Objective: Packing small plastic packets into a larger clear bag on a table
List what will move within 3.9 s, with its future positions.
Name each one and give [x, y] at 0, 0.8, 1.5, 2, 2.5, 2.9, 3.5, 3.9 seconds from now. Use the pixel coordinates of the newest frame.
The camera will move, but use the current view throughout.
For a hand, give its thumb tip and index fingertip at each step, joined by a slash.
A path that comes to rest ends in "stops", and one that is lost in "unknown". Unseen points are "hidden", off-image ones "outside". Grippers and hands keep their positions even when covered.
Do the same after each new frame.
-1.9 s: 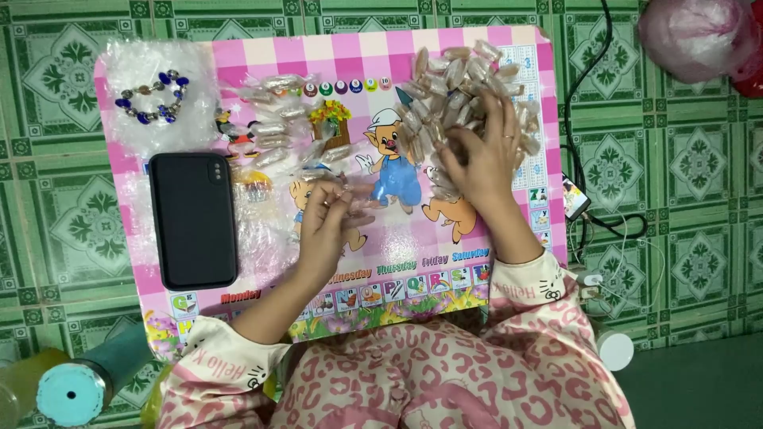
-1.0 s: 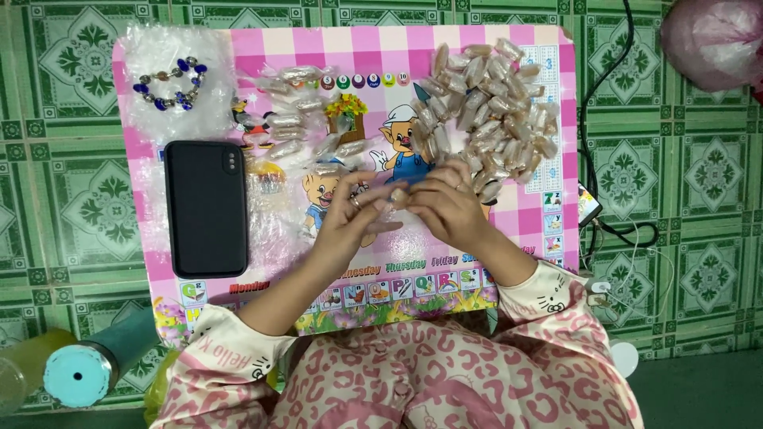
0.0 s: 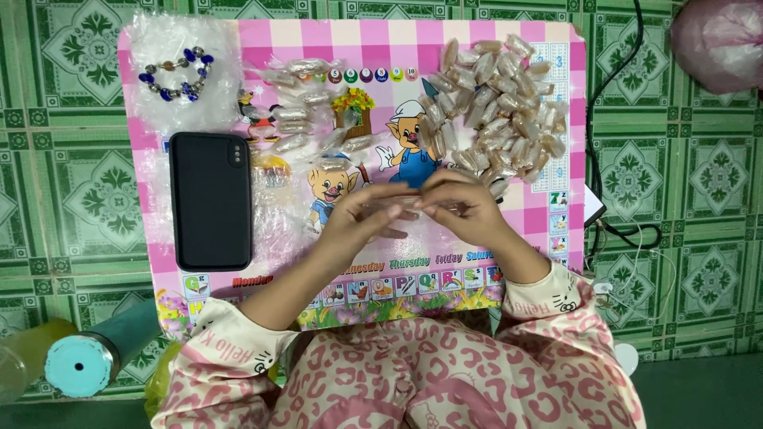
small tan candy packet: [408, 205] [411, 217] [409, 209] [396, 207] [402, 213] [399, 219] [392, 204] [398, 208]
clear plastic wrapper: [405, 205] [406, 218] [401, 210] [388, 207] [402, 213] [399, 219] [392, 205] [395, 210]
left hand: [398, 209]/[404, 187] [406, 225]/[406, 203] [410, 220]/[411, 203] [406, 220]/[405, 201] [403, 227]/[407, 203] [405, 231]/[412, 206] [401, 215]/[404, 185] [406, 218]/[407, 194]
right hand: [424, 209]/[420, 207] [418, 223]/[418, 214] [423, 213]/[419, 206] [443, 212]/[437, 204] [516, 349]/[499, 342] [501, 351]/[485, 344] [504, 359]/[486, 350] [435, 241]/[433, 186]

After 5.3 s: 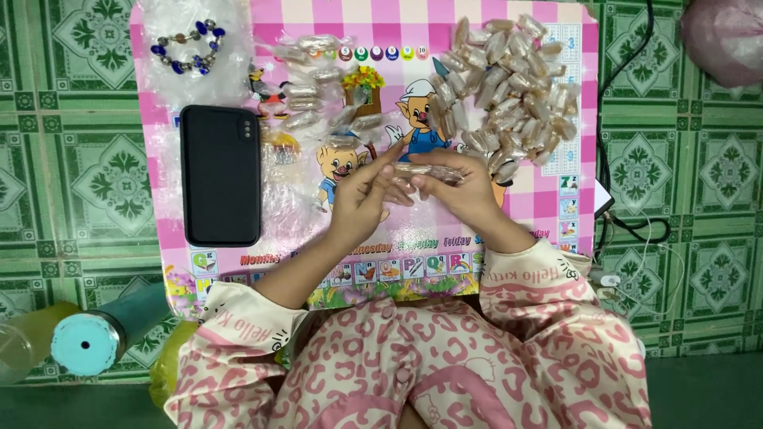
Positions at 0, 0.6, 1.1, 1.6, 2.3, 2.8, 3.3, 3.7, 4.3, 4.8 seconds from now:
small tan candy packet: [414, 170] [405, 173] [402, 175] [405, 171] [402, 171] [402, 175] [405, 175] [408, 177] [409, 175] [404, 185]
clear plastic wrapper: [420, 172] [405, 174] [402, 176] [405, 172] [402, 172] [402, 175] [405, 175] [406, 178] [407, 176] [399, 186]
left hand: [387, 167]/[399, 144] [405, 185]/[409, 169] [409, 194]/[410, 166] [407, 181]/[402, 146] [398, 183]/[398, 161] [402, 183]/[396, 167] [401, 188]/[395, 170] [406, 193]/[400, 174] [404, 186]/[402, 175] [411, 198]/[414, 174]
right hand: [414, 180]/[414, 159] [420, 188]/[414, 165] [421, 188]/[415, 173] [410, 186]/[409, 162] [415, 181]/[413, 162] [412, 182]/[409, 168] [421, 179]/[413, 166] [421, 187]/[418, 181] [418, 178]/[418, 175] [425, 176]/[425, 174]

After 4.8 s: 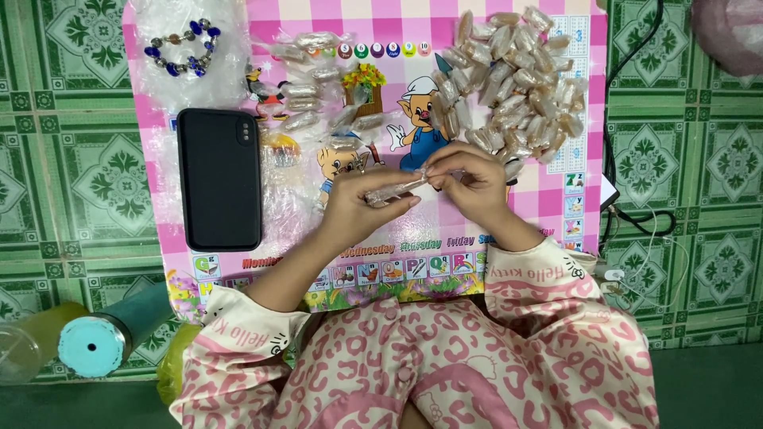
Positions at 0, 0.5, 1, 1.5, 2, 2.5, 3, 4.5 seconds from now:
small tan candy packet: [405, 187] [411, 175] [414, 181] [415, 177] [419, 174] [416, 176] [392, 190] [428, 230]
clear plastic wrapper: [401, 188] [415, 174] [416, 181] [417, 177] [416, 174] [404, 177] [391, 181] [429, 226]
left hand: [413, 201]/[416, 176] [396, 179]/[401, 174] [400, 188]/[411, 192] [405, 187]/[411, 186] [401, 187]/[404, 173] [405, 191]/[389, 141] [374, 165]/[404, 170] [421, 215]/[419, 248]
right hand: [427, 178]/[427, 175] [485, 183]/[452, 146] [431, 171]/[436, 197] [432, 169]/[433, 182] [440, 167]/[437, 175] [443, 163]/[440, 188] [400, 198]/[399, 221] [439, 247]/[446, 224]

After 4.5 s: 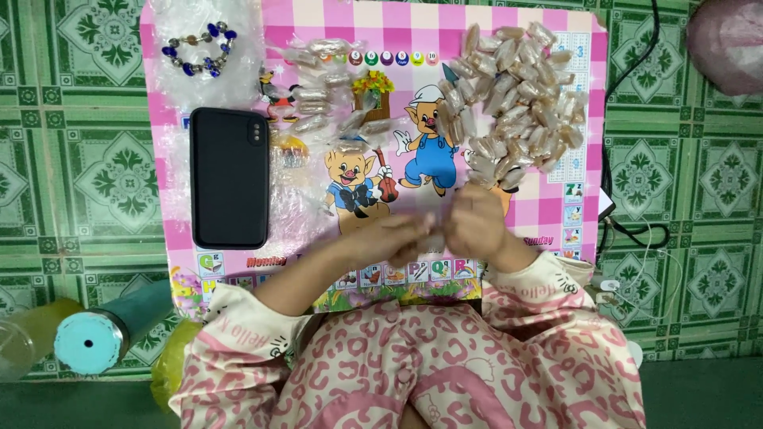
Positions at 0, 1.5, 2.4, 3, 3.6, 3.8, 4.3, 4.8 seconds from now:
small tan candy packet: hidden hidden hidden [479, 133] [407, 174] [405, 178] [410, 182] [412, 187]
clear plastic wrapper: hidden hidden [416, 166] [388, 167] [407, 167] [411, 168] [416, 175] [413, 186]
left hand: [423, 218]/[421, 250] [302, 170]/[291, 155] [405, 187]/[402, 171] [377, 174]/[385, 158] [393, 179]/[389, 170] [406, 193]/[398, 163] [404, 191]/[400, 166] [406, 191]/[407, 177]
right hand: [441, 249]/[448, 227] [413, 197]/[418, 193] [422, 164]/[421, 155] [459, 136]/[472, 118] [413, 186]/[415, 178] [413, 181]/[414, 175] [419, 188]/[445, 123] [421, 202]/[417, 179]

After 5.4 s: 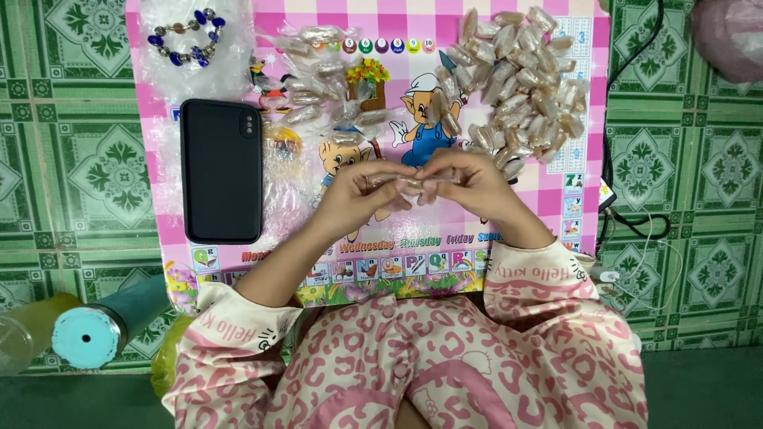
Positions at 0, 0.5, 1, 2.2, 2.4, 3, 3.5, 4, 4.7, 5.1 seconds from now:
clear plastic wrapper: [410, 186] [413, 186] [412, 183] [406, 182] [406, 178] [404, 176] [409, 176] [413, 180] [396, 176] [401, 177]
left hand: [406, 184]/[414, 171] [404, 195]/[414, 177] [403, 195]/[408, 173] [388, 186]/[403, 168] [393, 189]/[406, 167] [405, 191]/[403, 157] [400, 191]/[404, 167] [397, 184]/[399, 168] [404, 187]/[403, 163] [391, 172]/[395, 167]
right hand: [428, 188]/[421, 179] [427, 193]/[423, 188] [424, 201]/[421, 170] [425, 183]/[420, 181] [428, 181]/[422, 178] [418, 185]/[415, 168] [420, 180]/[418, 169] [417, 195]/[412, 172] [418, 181]/[415, 177] [414, 201]/[406, 161]

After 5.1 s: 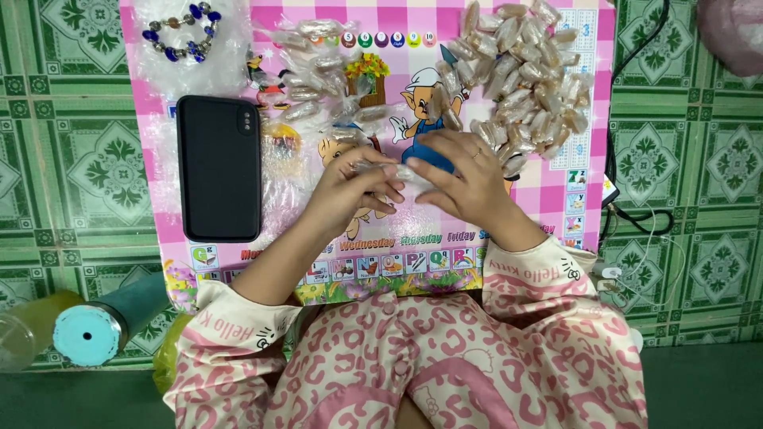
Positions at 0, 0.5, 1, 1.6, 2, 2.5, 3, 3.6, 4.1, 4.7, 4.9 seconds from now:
small tan candy packet: [402, 174] [417, 171] [413, 173] [399, 164] [394, 181] [417, 184] [416, 195] [424, 220] hidden hidden hidden
clear plastic wrapper: [399, 174] [417, 171] [413, 173] [393, 155] [393, 171] [417, 184] [416, 193] [425, 216] hidden hidden hidden
candy in twisted clear wrapper: hidden hidden hidden hidden hidden hidden hidden hidden hidden [391, 166] [407, 175]
left hand: [390, 169]/[394, 164] [407, 188]/[415, 188] [403, 186]/[407, 185] [398, 171]/[418, 163] [385, 172]/[405, 164] [411, 190]/[415, 184] [426, 219]/[412, 175] [413, 208]/[424, 234] [318, 122]/[319, 86] [396, 174]/[395, 160] [402, 181]/[398, 181]
right hand: [413, 198]/[404, 158] [429, 162]/[432, 193] [426, 163]/[423, 192] [415, 182]/[411, 201] [396, 196]/[394, 215] [432, 168]/[428, 185] [434, 173]/[445, 197] [427, 231]/[439, 210] [384, 118]/[386, 84] [401, 162]/[406, 153] [414, 175]/[412, 182]

